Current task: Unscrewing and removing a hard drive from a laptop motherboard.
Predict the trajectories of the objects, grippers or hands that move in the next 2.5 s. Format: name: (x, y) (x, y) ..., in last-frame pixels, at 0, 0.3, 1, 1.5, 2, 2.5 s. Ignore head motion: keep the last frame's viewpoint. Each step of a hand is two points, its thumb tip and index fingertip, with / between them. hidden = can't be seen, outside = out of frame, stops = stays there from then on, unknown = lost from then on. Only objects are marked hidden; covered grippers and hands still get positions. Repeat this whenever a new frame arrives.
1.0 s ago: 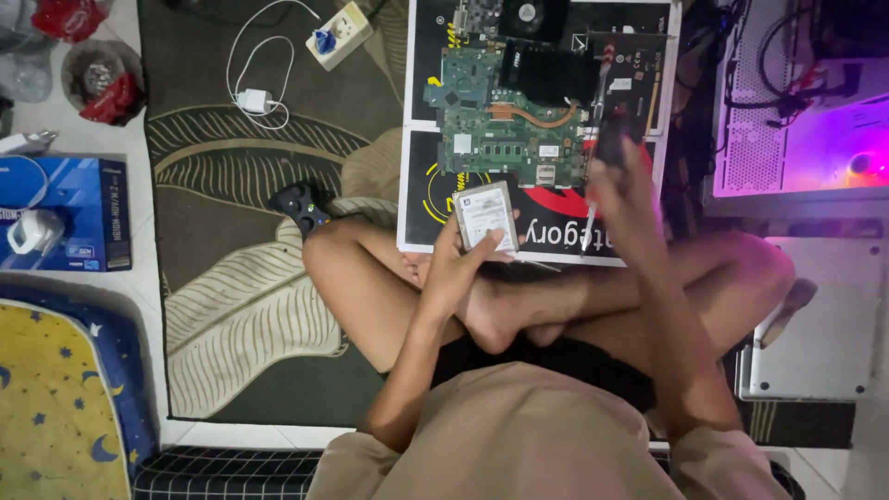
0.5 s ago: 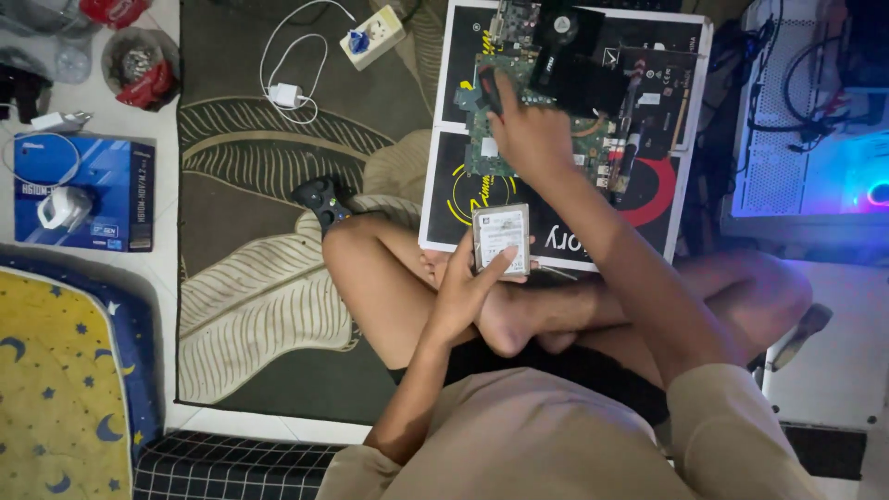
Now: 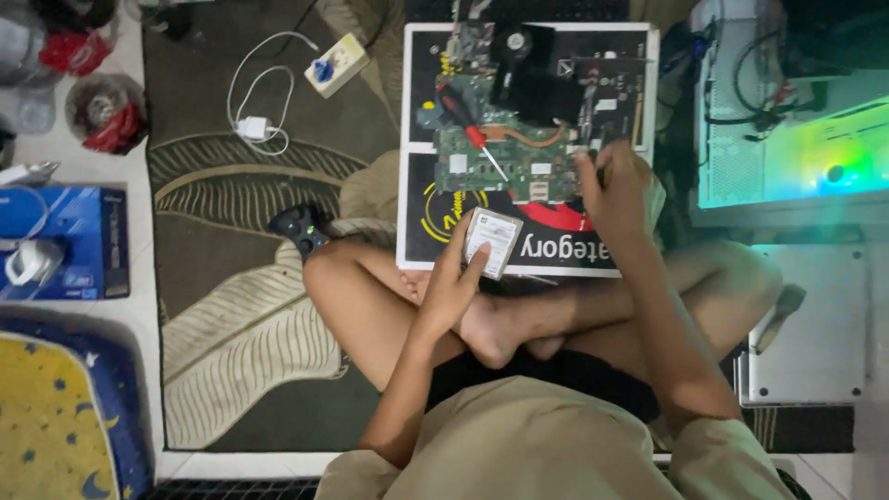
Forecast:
silver laptop hard drive: (492, 243) (528, 225) (530, 218) stops
slim black precision screwdriver: (601, 169) (611, 179) (607, 173) (617, 174) (609, 191) (610, 187)
left hand: (486, 247)/(475, 210) (536, 258)/(520, 200) (539, 248)/(536, 194) (540, 238)/(536, 187) (539, 238)/(539, 186) (542, 245)/(541, 186)
right hand: (582, 150)/(604, 169) (582, 178)/(607, 188) (596, 179)/(688, 138) (625, 179)/(670, 147) (601, 214)/(646, 184) (611, 203)/(648, 169)

